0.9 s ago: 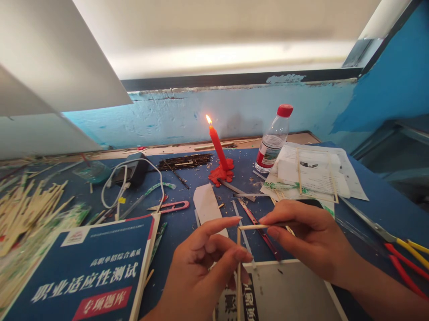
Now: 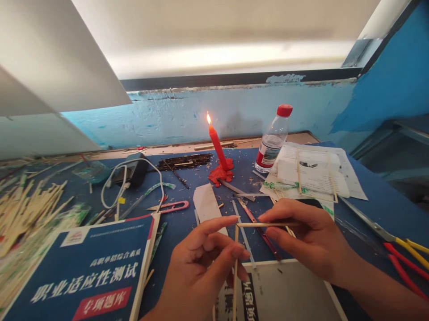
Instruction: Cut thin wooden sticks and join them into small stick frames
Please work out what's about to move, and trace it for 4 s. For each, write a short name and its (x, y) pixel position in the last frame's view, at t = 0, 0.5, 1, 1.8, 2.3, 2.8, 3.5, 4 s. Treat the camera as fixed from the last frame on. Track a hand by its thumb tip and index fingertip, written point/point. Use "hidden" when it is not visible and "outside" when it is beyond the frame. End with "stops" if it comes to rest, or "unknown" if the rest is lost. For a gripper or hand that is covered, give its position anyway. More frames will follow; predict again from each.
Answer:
left hand: (238, 241)/(235, 223) (239, 242)/(237, 224) (239, 242)/(236, 219) (237, 243)/(237, 220) (239, 245)/(241, 227) (239, 246)/(242, 225) stops

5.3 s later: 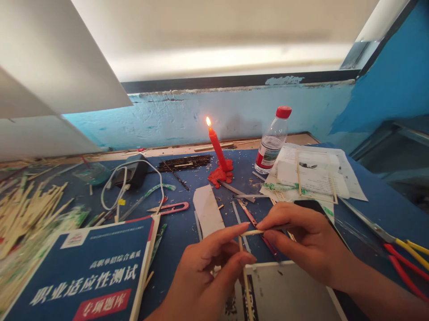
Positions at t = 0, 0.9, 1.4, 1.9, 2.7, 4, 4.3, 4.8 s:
L-shaped wooden stick frame: (253, 233) (244, 219) (223, 196) (223, 194) (222, 201) (233, 218) (232, 217) (230, 215)
short wooden stick: hidden (213, 308) (213, 308) (222, 283) (285, 246) (286, 242) (291, 246) (281, 245)
left hand: (244, 255)/(248, 229) (235, 238)/(236, 219) (206, 221)/(206, 197) (205, 218)/(206, 197) (203, 222)/(206, 202) (207, 239)/(215, 217) (205, 239)/(211, 217) (203, 236)/(209, 215)
right hand: (265, 233)/(258, 233) (265, 228)/(262, 200) (236, 309)/(224, 304) (230, 317)/(224, 318) (272, 226)/(265, 234) (283, 221)/(277, 246) (286, 221)/(267, 222) (284, 224)/(267, 216)

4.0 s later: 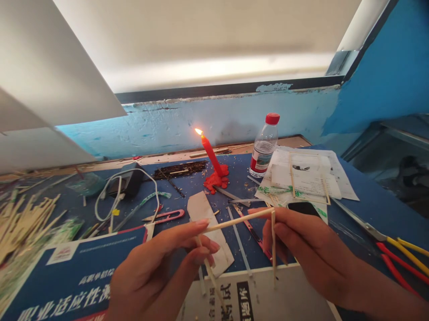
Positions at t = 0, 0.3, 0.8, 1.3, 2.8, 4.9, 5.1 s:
L-shaped wooden stick frame: (225, 225) (223, 223) (221, 222) (225, 226) (228, 231) (237, 246) (238, 246)
short wooden stick: (273, 246) (278, 249) (268, 249) (275, 250) (278, 253) (284, 261) (284, 260)
left hand: (198, 247)/(205, 224) (197, 246)/(202, 225) (195, 244)/(199, 222) (197, 251)/(204, 226) (199, 251)/(207, 232) (197, 265)/(209, 249) (198, 268)/(211, 251)
right hand: (273, 225)/(269, 251) (277, 224)/(259, 226) (274, 228)/(258, 221) (271, 231)/(267, 240) (281, 228)/(259, 213) (288, 249)/(266, 231) (290, 250)/(265, 234)

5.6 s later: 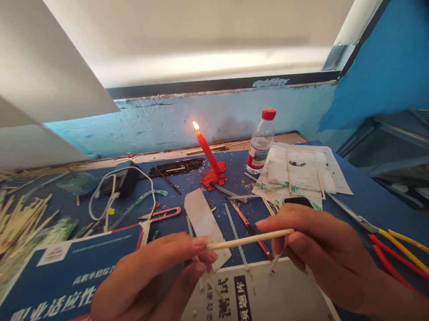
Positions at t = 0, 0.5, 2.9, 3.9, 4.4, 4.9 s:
L-shaped wooden stick frame: (233, 243) (234, 244) (231, 255) (280, 237) (279, 242) (271, 236)
short wooden stick: (279, 254) (279, 255) (282, 264) (285, 258) (286, 258) (300, 235)
right hand: (287, 245)/(263, 231) (283, 246)/(259, 232) (291, 252)/(266, 246) (281, 254)/(274, 266) (279, 255)/(265, 263) (293, 219)/(274, 230)

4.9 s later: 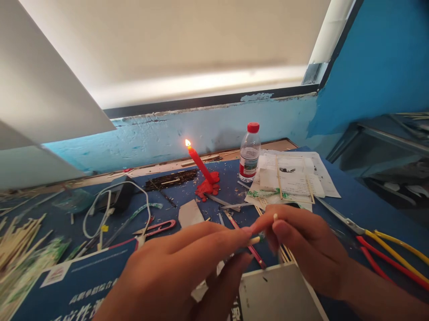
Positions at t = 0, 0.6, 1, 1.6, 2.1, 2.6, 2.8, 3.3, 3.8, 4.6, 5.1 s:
L-shaped wooden stick frame: (249, 243) (208, 250) (216, 244) (227, 248) (233, 246) (233, 245) (233, 245) (230, 248) stops
translucent glue stick with burnt tip: (237, 206) (238, 203) (227, 187) (202, 143) stops
left hand: (238, 257)/(260, 239) (234, 239)/(242, 231) (237, 246)/(244, 233) (237, 252)/(252, 239) (237, 251)/(253, 243) (238, 251)/(254, 242) (238, 251)/(255, 244) (238, 251)/(249, 241) (236, 255)/(250, 248) (236, 253)/(252, 247) (236, 251)/(249, 250)
right hand: (272, 225)/(257, 237) (238, 207)/(238, 201) (237, 189)/(233, 191) (215, 147)/(207, 142) (211, 151)/(203, 145) (213, 151)/(205, 144) stops

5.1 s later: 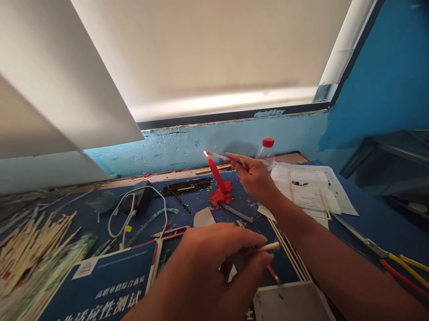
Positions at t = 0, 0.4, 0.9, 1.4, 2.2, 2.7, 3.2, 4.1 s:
L-shaped wooden stick frame: (253, 251) (253, 251) (254, 251) (254, 250) (254, 250) (246, 245) (249, 243) (251, 245)
short wooden stick: hidden hidden hidden hidden hidden (278, 188) (376, 257) (389, 270)
translucent glue stick with burnt tip: (223, 157) (223, 157) (223, 158) (223, 157) (223, 157) (240, 153) (310, 225) (308, 240)
left hand: (260, 255)/(272, 255) (261, 257)/(275, 257) (257, 253)/(271, 253) (259, 258)/(272, 255) (260, 255)/(270, 253) (263, 248)/(270, 244) (263, 250)/(267, 246) (266, 251)/(269, 250)
right hand: (234, 163)/(225, 156) (233, 162)/(225, 155) (234, 163)/(225, 156) (234, 163)/(225, 156) (233, 163)/(225, 156) (258, 159)/(248, 154) (332, 223)/(320, 226) (339, 239)/(326, 246)

